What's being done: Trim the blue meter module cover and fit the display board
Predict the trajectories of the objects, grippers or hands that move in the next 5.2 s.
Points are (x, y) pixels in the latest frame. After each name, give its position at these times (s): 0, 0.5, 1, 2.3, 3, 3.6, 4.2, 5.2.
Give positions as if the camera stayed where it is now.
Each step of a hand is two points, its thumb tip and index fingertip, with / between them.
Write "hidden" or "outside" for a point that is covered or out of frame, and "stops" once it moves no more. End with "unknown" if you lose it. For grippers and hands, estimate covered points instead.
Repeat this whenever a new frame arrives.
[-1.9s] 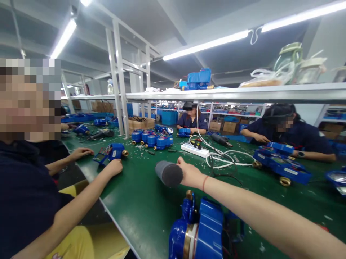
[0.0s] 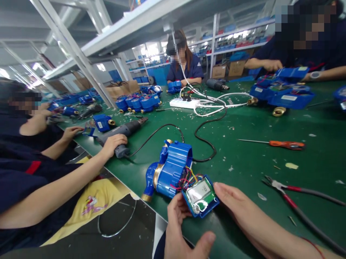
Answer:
blue module cover with display board: (200, 196) (204, 193) (206, 197) (202, 211) (203, 202) (202, 205) stops
left hand: (208, 228)/(181, 196) (206, 215)/(179, 192) (208, 213)/(187, 195) (182, 197)/(181, 198) (192, 228)/(178, 198) (179, 204)/(180, 199) (178, 206)/(177, 196) (186, 207)/(187, 213)
right hand: (213, 183)/(201, 194) (215, 182)/(212, 196) (217, 185)/(210, 178) (197, 207)/(190, 177) (209, 183)/(195, 180) (208, 190)/(197, 185) (210, 189)/(199, 186) (210, 196)/(200, 187)

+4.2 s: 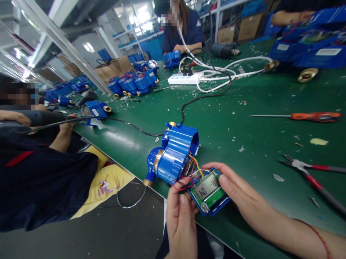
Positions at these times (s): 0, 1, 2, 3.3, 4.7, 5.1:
left hand: (183, 193)/(181, 182) (191, 193)/(192, 198) (188, 232)/(182, 192) (186, 232)/(183, 191) (188, 189)/(191, 180) (188, 190)/(194, 188)
right hand: (218, 174)/(205, 171) (218, 181)/(206, 171) (221, 180)/(210, 169) (218, 181)/(207, 172) (218, 178)/(206, 172) (213, 181)/(205, 174)

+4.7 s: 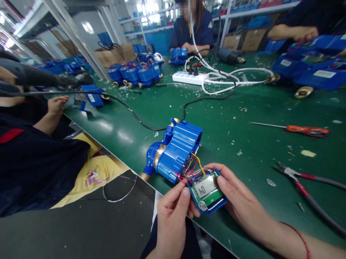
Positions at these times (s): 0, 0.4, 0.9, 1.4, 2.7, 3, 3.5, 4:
blue module cover with display board: (208, 191) (207, 192) (208, 191) (208, 191) (207, 190) (209, 188) (214, 180) (210, 183)
left hand: (188, 186)/(191, 178) (188, 186)/(193, 186) (182, 187)/(184, 191) (184, 191)/(187, 205) (196, 198)/(197, 208) (177, 198)/(180, 193) (214, 208)/(193, 171) (220, 196)/(191, 168)
right hand: (218, 177)/(206, 171) (215, 179)/(204, 173) (215, 178)/(205, 172) (213, 180)/(205, 173) (213, 177)/(205, 171) (214, 173)/(205, 167) (218, 164)/(207, 159) (214, 192)/(214, 159)

